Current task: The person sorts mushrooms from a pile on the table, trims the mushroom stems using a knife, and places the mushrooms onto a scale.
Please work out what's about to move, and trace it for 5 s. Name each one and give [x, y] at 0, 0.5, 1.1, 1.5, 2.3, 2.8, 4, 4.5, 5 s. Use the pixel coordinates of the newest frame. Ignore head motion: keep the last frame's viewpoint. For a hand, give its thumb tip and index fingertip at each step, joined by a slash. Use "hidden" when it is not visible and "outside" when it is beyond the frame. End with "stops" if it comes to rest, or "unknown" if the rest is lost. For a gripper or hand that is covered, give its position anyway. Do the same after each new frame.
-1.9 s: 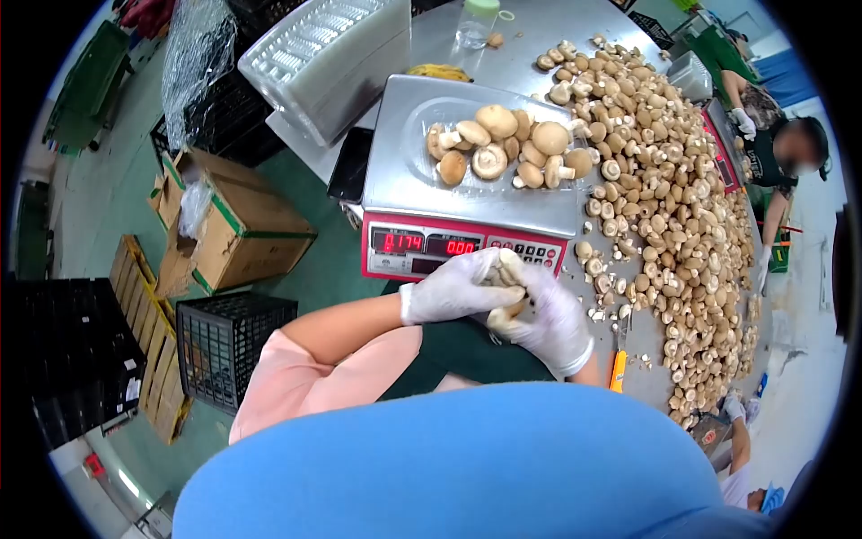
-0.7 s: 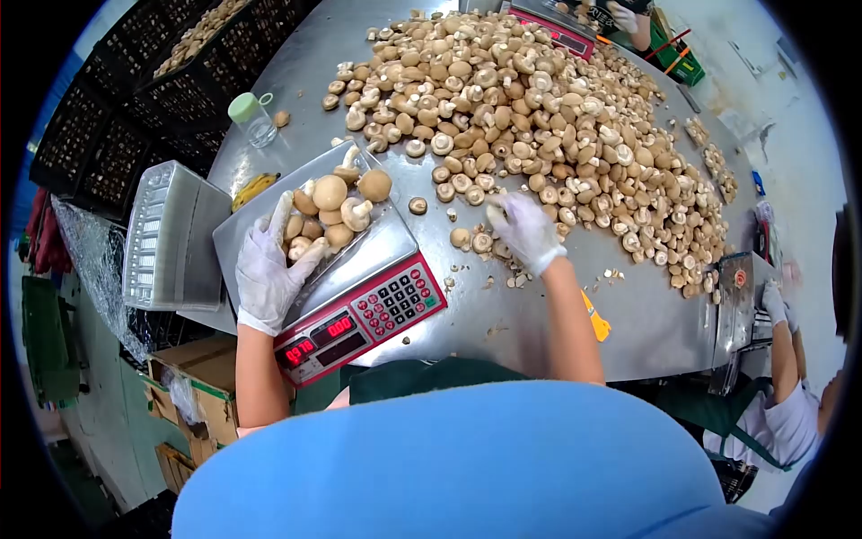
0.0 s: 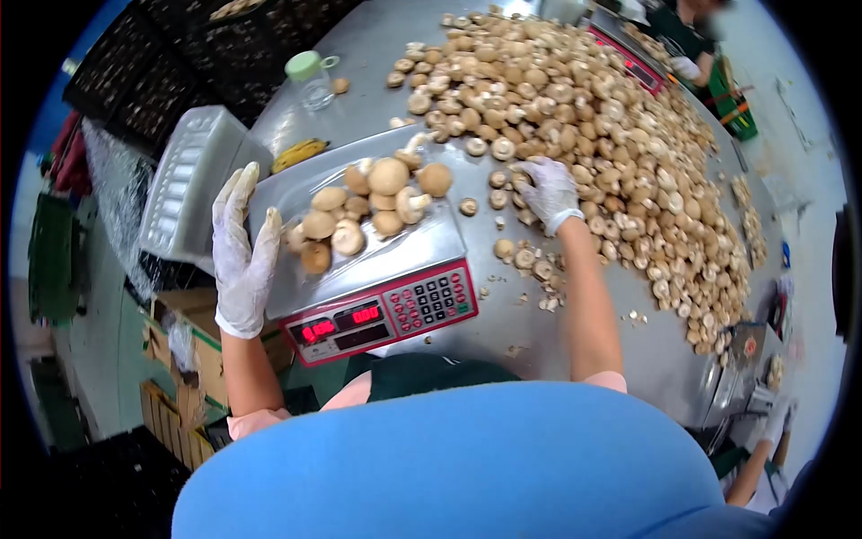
clear plastic tray: [364, 209] [364, 209] [402, 230] [599, 353] hidden hidden [674, 395] stops
clear plastic tray: hidden hidden hidden hidden hidden hidden hidden [194, 165] [388, 207]
left hand: [275, 219]/[258, 170] [247, 261]/[232, 226] [323, 267]/[308, 218] [561, 341]/[580, 305] [586, 242]/[603, 203] [192, 174]/[188, 173] [191, 178]/[187, 180] [180, 176]/[173, 167] [367, 257]/[371, 230]
right hand: [522, 181]/[522, 165] [458, 154]/[454, 136] [495, 209]/[492, 207] [637, 389]/[638, 383] [655, 429]/[651, 425] [674, 388]/[677, 388] [599, 329]/[606, 321] [599, 331]/[605, 322] [619, 266]/[648, 243]

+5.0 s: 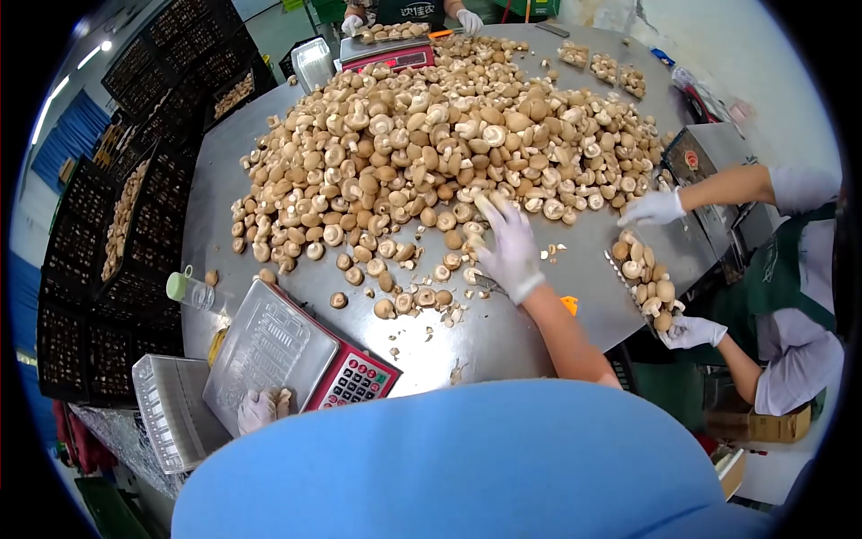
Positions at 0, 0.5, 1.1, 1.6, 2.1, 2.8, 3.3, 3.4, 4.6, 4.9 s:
handful of brown mushrooms: hidden [425, 133] [428, 151] [427, 122] [286, 241] [286, 361] stops
handful of brown mushrooms: hidden hidden hidden hidden hidden hidden [348, 125] [360, 130] [255, 356] [262, 341]
left hand: [278, 395]/[264, 378] [274, 383]/[263, 364] [272, 381]/[262, 358] [240, 404]/[226, 392] [261, 396]/[226, 372] [270, 391]/[219, 367] [272, 392]/[222, 368] [271, 391]/[223, 367] [284, 394]/[213, 357] [280, 395]/[219, 360]
right hand: [476, 239]/[480, 199] [423, 152]/[411, 105] [431, 155]/[409, 129] [424, 131]/[423, 104] [278, 261]/[248, 239] [272, 245]/[251, 217] [348, 147]/[336, 113] [355, 145]/[352, 111] [270, 378]/[237, 370] [289, 354]/[240, 332]

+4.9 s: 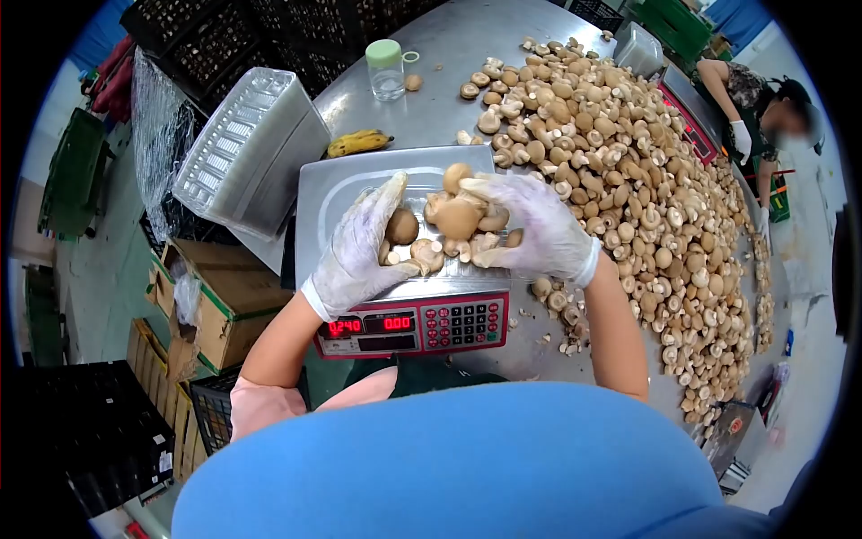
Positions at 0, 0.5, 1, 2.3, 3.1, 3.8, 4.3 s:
orange-handled knife: [614, 382] [614, 382] [614, 382] [553, 358] [624, 367] [619, 382] [619, 382]
handful of brown mushrooms: [465, 213] [482, 230] [497, 227] stops
large brown mushroom: [458, 217] [478, 241] [464, 233] [541, 355] [436, 225] stops
round brown mushroom: [412, 82] [412, 82] [412, 82] [412, 82] [412, 82] [425, 75] [478, 88]
left hand: [418, 270]/[403, 177] [434, 268]/[436, 179] [458, 258]/[476, 208] [553, 373]/[551, 373] [432, 242]/[445, 196] [414, 98]/[425, 79] [465, 96]/[470, 88]
right hand: [481, 256]/[467, 187] [500, 249]/[495, 196] [492, 253]/[503, 206] [562, 368]/[568, 362] [616, 369]/[635, 363] stops

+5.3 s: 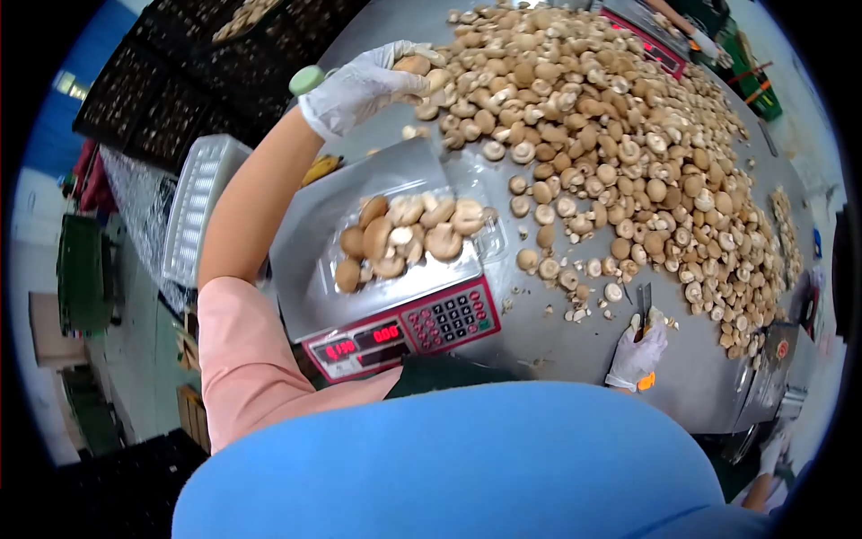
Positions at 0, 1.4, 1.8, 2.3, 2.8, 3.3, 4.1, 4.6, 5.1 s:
round brown mushroom: [414, 66] [288, 212] [298, 219] [482, 318] [481, 217] stops
left hand: [424, 82]/[437, 62] [308, 214]/[302, 192] [319, 225]/[316, 198] [468, 354]/[477, 302] [360, 261]/[350, 218] [250, 269]/[238, 233] [322, 258]/[324, 221] [325, 254]/[316, 240] [322, 259]/[316, 235]
right hand: [636, 319]/[654, 309] [584, 312]/[606, 294] [563, 309]/[582, 286] [456, 334]/[481, 284] [486, 219]/[497, 194] [542, 191]/[541, 181] [560, 182]/[564, 177] [516, 140]/[515, 115] [459, 166]/[464, 145]

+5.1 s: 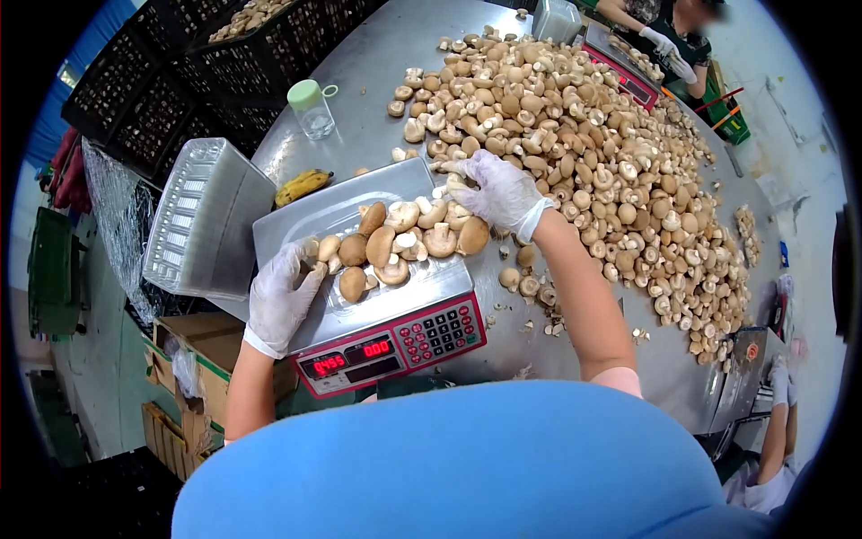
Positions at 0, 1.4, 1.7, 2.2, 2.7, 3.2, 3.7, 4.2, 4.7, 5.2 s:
clear plastic tray: [393, 243] [611, 371] [627, 410] [658, 405] [676, 412] stops
clear plastic tray: hidden hidden hidden hidden hidden [194, 197] [325, 238] stops
bunch of small mushrooms and scraps: hidden [550, 298] [550, 298] [550, 298] [550, 298] [550, 298] [550, 298] [550, 298] [562, 310] [596, 411]
left hand: [318, 271]/[314, 246] [595, 366]/[615, 330] [638, 387]/[656, 361] [424, 208]/[442, 172] [248, 198]/[252, 176] [193, 232]/[194, 218] [293, 268]/[303, 252] [537, 325]/[525, 270] [552, 287]/[548, 264] [600, 414]/[603, 391]
right hand: [454, 188]/[458, 168] [648, 412]/[647, 406] [638, 457]/[636, 455] [650, 447]/[651, 446] [582, 359]/[589, 346] [563, 353]/[568, 342] [590, 292]/[610, 276] [608, 301]/[607, 290] [576, 270]/[563, 256] [601, 405]/[604, 393]

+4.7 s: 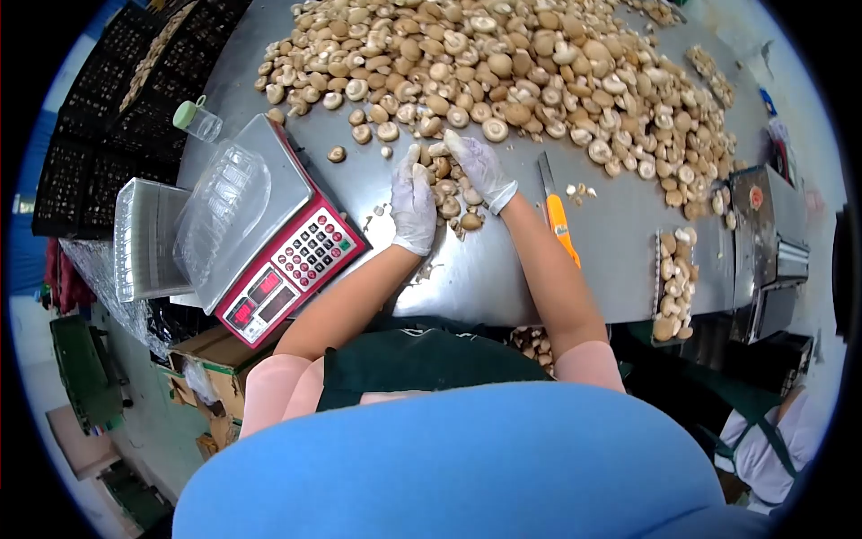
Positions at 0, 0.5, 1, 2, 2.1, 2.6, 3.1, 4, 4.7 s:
bunch of small mushrooms and scraps: [451, 189] [544, 298] hidden hidden hidden hidden hidden hidden hidden
loose bunch of brown mushrooms: hidden hidden hidden [477, 95] [477, 95] [418, 111] [457, 104] [473, 187] [483, 182]
left hand: [421, 166]/[415, 147] [543, 300]/[543, 271] [437, 278]/[449, 239] [512, 315]/[535, 299] [472, 268]/[489, 242] [426, 159]/[414, 118] [423, 71]/[409, 41] [445, 212]/[452, 172] [421, 235]/[432, 195]
right hand: [443, 140]/[433, 133] [555, 290]/[550, 274] [642, 352]/[645, 349] [574, 197]/[593, 167] [516, 154]/[528, 113] [428, 112]/[422, 77] [483, 83]/[491, 55] [518, 207]/[535, 171] [521, 218]/[557, 176]

